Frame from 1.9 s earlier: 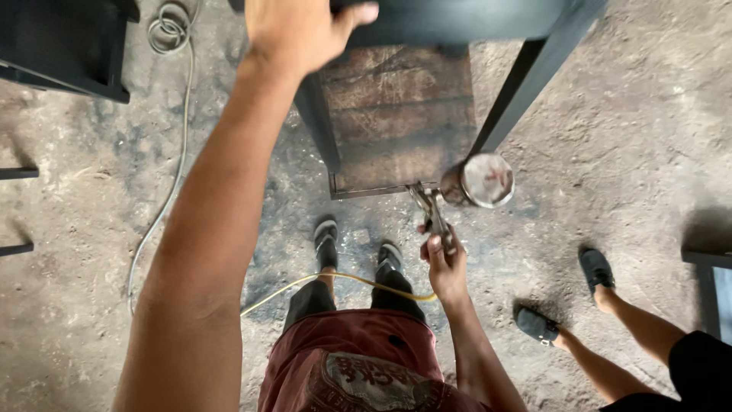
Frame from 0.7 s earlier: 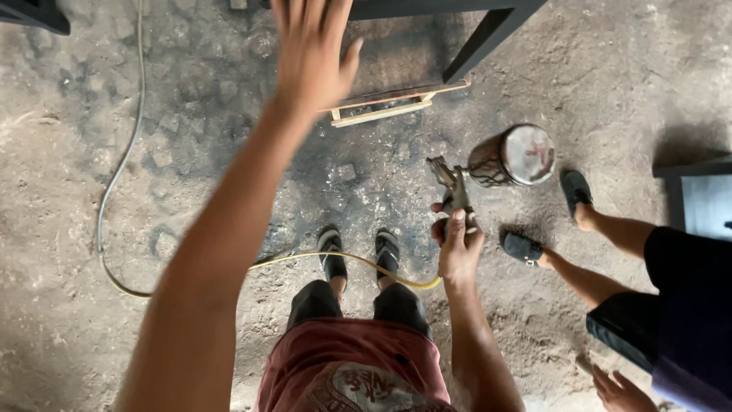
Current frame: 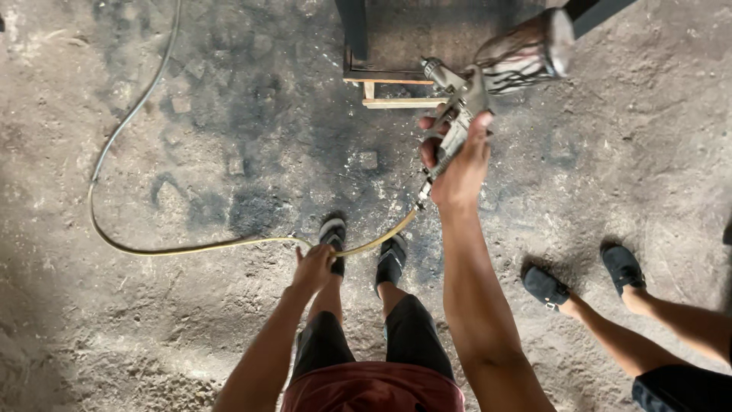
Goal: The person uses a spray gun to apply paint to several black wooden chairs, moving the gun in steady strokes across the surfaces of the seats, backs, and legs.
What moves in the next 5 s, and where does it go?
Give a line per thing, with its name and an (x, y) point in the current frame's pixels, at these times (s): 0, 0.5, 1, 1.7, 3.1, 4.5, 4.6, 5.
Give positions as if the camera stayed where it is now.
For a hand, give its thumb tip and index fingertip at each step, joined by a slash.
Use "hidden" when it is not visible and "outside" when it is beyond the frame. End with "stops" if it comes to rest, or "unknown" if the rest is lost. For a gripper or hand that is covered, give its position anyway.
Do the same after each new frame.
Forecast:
metal spray gun with paint cup: (475, 92) (457, 85) (426, 103) (435, 148) (500, 197) (614, 142) (586, 145) (540, 138)
yellow air hose: (320, 251) (268, 261) (251, 277) (273, 287) (290, 282) (308, 233) (309, 231) (318, 230)
left hand: (331, 257)/(332, 256) (282, 263)/(283, 262) (266, 277)/(266, 271) (288, 288)/(286, 286) (310, 286)/(311, 282) (327, 246)/(330, 234) (327, 243)/(331, 231) (340, 239)/(340, 232)
right hand: (490, 112)/(442, 107) (477, 100)/(432, 111) (435, 107)/(407, 125) (426, 208)/(417, 162) (467, 230)/(480, 202) (588, 183)/(568, 181) (564, 188)/(547, 185) (527, 190)/(513, 178)

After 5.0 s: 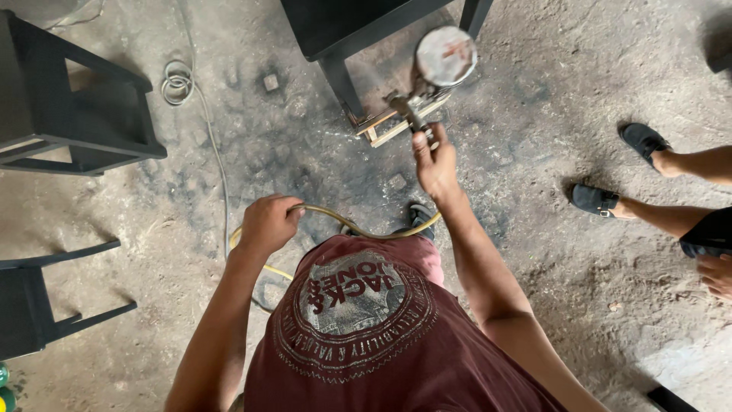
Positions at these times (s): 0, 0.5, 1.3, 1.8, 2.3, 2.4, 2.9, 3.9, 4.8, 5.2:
metal spray gun with paint cup: (417, 98) (487, 73) (484, 117) (467, 124) (430, 131) (425, 125) (438, 114) (536, 42) (394, 122) (366, 139)
yellow air hose: (286, 208) (285, 202) (279, 185) (317, 197) (336, 222) (337, 223) (333, 225) (303, 219) (301, 213) (319, 225)
left hand: (301, 210)/(301, 205) (298, 205)/(297, 199) (292, 188)/(291, 182) (328, 204)/(327, 204) (350, 229)/(348, 227) (350, 228)/(348, 226) (347, 231)/(348, 227) (314, 222)/(315, 214) (317, 213)/(315, 214) (336, 228)/(333, 228)
right hand: (413, 137)/(417, 133) (469, 102)/(465, 108) (492, 126)/(465, 129) (457, 143)/(449, 146) (415, 155)/(442, 139) (413, 150)/(439, 137) (426, 141)/(448, 136) (535, 64)/(519, 84) (385, 161)/(400, 127) (377, 166)/(392, 158)

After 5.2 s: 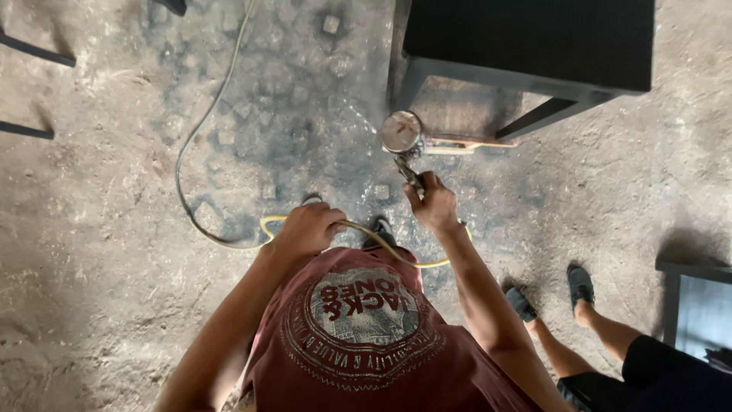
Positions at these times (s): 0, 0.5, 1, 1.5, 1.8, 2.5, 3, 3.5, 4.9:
metal spray gun with paint cup: (405, 152) (556, 53) (552, 14) (624, 50) (570, 53) (557, 59) (513, 128) (474, 125) (370, 172)
yellow air hose: (327, 220) (271, 173) (257, 143) (266, 146) (271, 137) (272, 142) (291, 156) (229, 132) outside
left hand: (344, 229)/(340, 228) (289, 181)/(284, 163) (278, 156)/(272, 134) (289, 159)/(282, 140) (291, 150)/(284, 131) (289, 149)/(285, 135) (303, 168)/(302, 155) (237, 138)/(239, 127) outside
right hand: (407, 183)/(422, 181) (560, 68)/(528, 85) (559, 12)/(529, 58) (611, 52)/(583, 75) (578, 58)/(544, 101) (538, 74)/(523, 104) (478, 173)/(484, 165) (447, 153)/(441, 159) (340, 151)/(344, 173)

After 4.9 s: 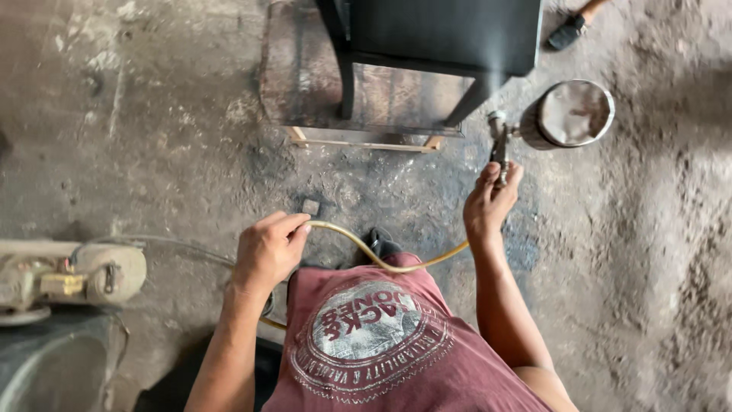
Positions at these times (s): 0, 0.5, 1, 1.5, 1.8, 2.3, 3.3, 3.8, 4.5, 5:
metal spray gun with paint cup: (517, 130) (502, 125) (361, 128) (497, 128) (451, 128) (433, 147) (463, 143) (542, 208) (483, 184) (569, 196)
yellow air hose: (300, 223) (281, 195) (251, 188) (271, 189) (271, 185) (285, 203) (298, 203) (398, 206) (357, 266) (329, 234)
left hand: (307, 223)/(306, 214) (290, 201)/(292, 191) (263, 193)/(265, 183) (281, 195)/(281, 189) (282, 190)/(278, 188) (294, 207)/(293, 204) (304, 206)/(307, 204) (421, 215)/(411, 214) (368, 266)/(360, 266) (338, 238)/(333, 243)
right hand: (492, 161)/(494, 164) (472, 157)/(475, 143) (352, 158)/(363, 136) (460, 154)/(466, 149) (427, 162)/(434, 155) (408, 161)/(436, 158) (442, 164)/(462, 161) (516, 226)/(533, 213) (479, 210)/(495, 201) (539, 226)/(545, 202)

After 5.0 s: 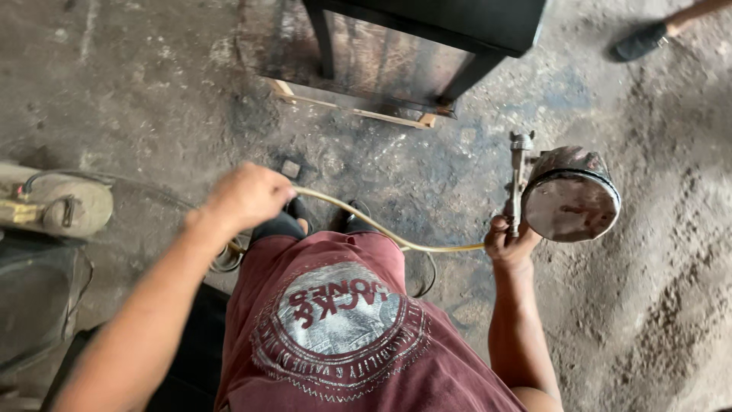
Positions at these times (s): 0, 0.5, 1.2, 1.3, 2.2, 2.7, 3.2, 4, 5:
metal spray gun with paint cup: (532, 189) (377, 131) (400, 70) (400, 38) (287, 6) hidden hidden outside (359, 103)
yellow air hose: (281, 189) (256, 194) (204, 101) outside (150, 104) outside (28, 11) outside outside
left hand: (290, 194)/(286, 200) (265, 192)/(264, 193) (209, 100)/(212, 109) (142, 14)/(150, 24) (158, 107)/(158, 103) (17, 3)/outside (35, 14)/(43, 8) outside outside
right hand: (496, 215)/(508, 192) (373, 159)/(389, 139) (398, 125)/(419, 114) (398, 99)/(426, 87) (281, 93)/(335, 86) unknown

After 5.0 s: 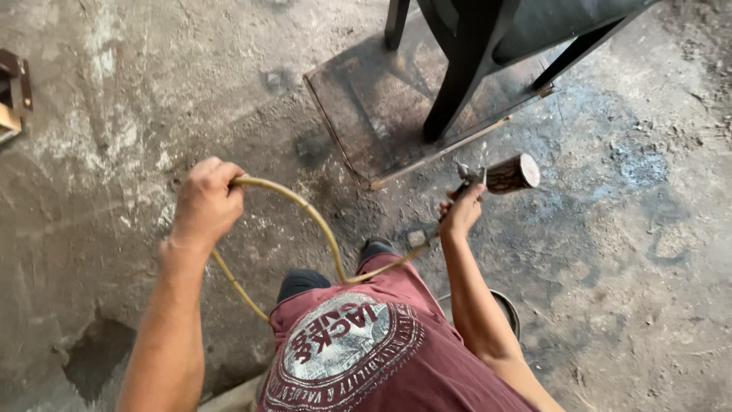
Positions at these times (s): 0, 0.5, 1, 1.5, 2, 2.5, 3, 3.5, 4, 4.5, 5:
metal spray gun with paint cup: (485, 181) (346, 102) (251, 9) (362, 71) (366, 80) (379, 91) (375, 77) (332, 51) (310, 112) (296, 7) (270, 33)
yellow air hose: (233, 181) (147, 224) outside (211, 60) (227, 51) (252, 51) (252, 35) outside outside outside outside
left hand: (250, 179)/(243, 178) (133, 203)/(131, 200) (163, 33)/(160, 35) (214, 68)/(207, 61) (231, 59)/(228, 54) (255, 56)/(252, 54) (257, 43)/(253, 39) outside outside outside outside
right hand: (484, 186)/(458, 195) (307, 133)/(303, 132) (221, 37)/(227, 30) (334, 89)/(354, 92) (343, 84)/(366, 82) (362, 105)/(377, 107) (355, 82)/(375, 84) (299, 55)/(307, 69) (298, 102)/(306, 111) (271, 2)/(283, 21) (265, 23)/(271, 43)

